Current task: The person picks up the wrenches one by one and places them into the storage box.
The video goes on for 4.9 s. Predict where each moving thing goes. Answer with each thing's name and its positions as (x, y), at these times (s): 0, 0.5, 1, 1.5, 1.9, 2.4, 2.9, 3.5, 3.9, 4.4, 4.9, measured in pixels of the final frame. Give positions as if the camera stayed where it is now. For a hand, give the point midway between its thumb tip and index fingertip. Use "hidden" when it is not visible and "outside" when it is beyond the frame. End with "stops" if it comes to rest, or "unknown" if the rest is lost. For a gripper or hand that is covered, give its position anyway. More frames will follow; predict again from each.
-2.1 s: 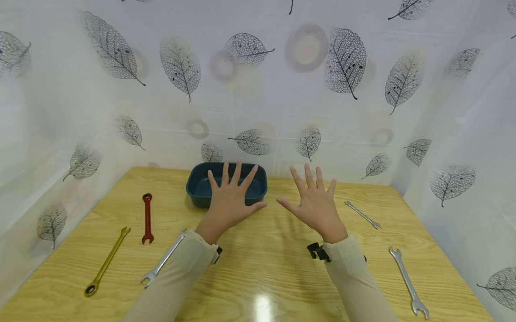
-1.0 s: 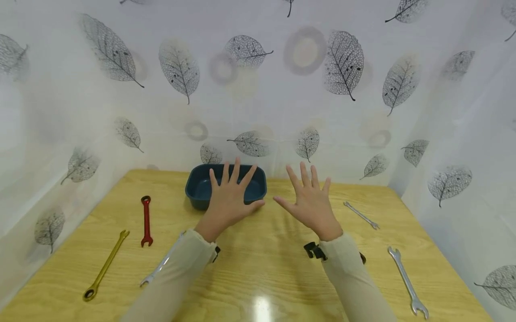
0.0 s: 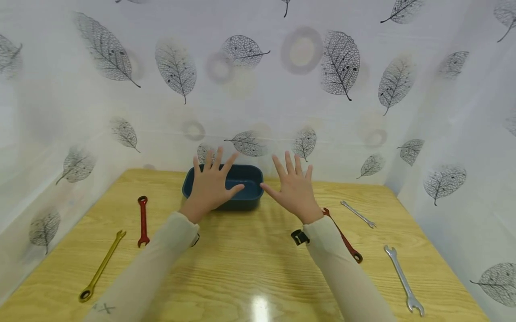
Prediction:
left hand: (239, 169) (225, 165) (216, 167) (209, 168) (203, 169) (199, 171) (194, 173) (190, 179) (188, 187) stops

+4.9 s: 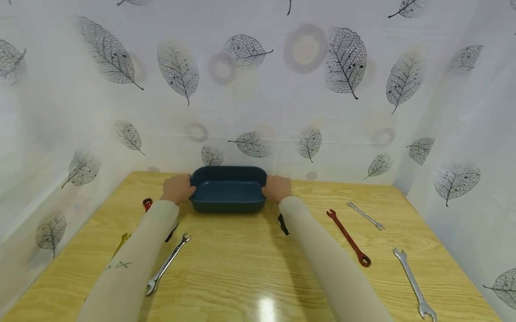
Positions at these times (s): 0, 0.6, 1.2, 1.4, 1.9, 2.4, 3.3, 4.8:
dark blue plastic storage box: (228, 190) (232, 189) (239, 192) (243, 194) (250, 202) (258, 212) (263, 230) (260, 235)
left hand: (189, 188) (193, 186) (198, 191) (199, 194) (204, 202) (209, 211) (215, 225) (215, 218)
right hand: (268, 189) (274, 188) (284, 191) (288, 194) (299, 204) (307, 214) (313, 231) (309, 234)

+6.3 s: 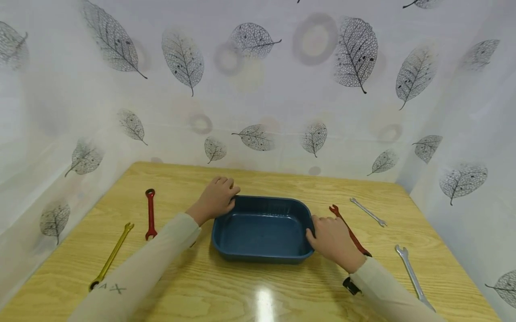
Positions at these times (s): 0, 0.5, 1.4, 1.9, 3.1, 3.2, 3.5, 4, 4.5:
right hand: (312, 230) (312, 227) (342, 221) (364, 213) (368, 201) (368, 201) (368, 201) (367, 201) (365, 204)

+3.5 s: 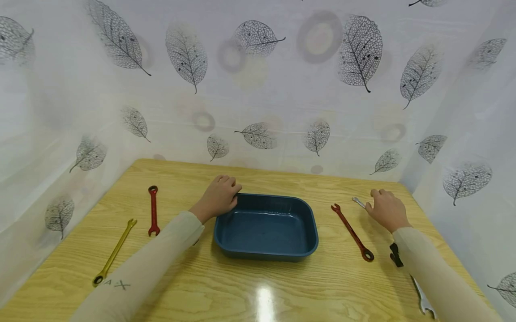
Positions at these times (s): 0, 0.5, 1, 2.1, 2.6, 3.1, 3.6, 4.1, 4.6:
right hand: (370, 200) (369, 201) (368, 204) (371, 212) stops

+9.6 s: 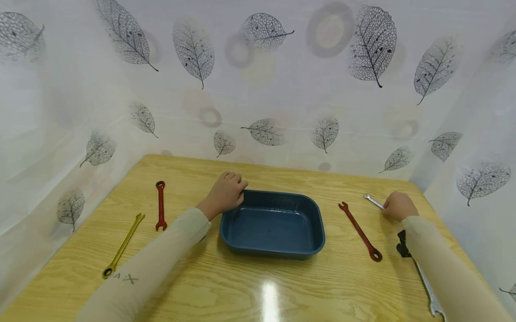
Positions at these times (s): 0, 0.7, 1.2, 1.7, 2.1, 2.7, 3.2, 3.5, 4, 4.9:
small silver wrench: (383, 207) (385, 206) (380, 202) (368, 195) (356, 193) (332, 192) (309, 192) (295, 194) (275, 200) (269, 210)
right hand: (385, 213) (387, 210) (381, 205) (369, 199) (358, 198) (335, 198) (312, 197) (298, 197) (278, 204) (270, 211)

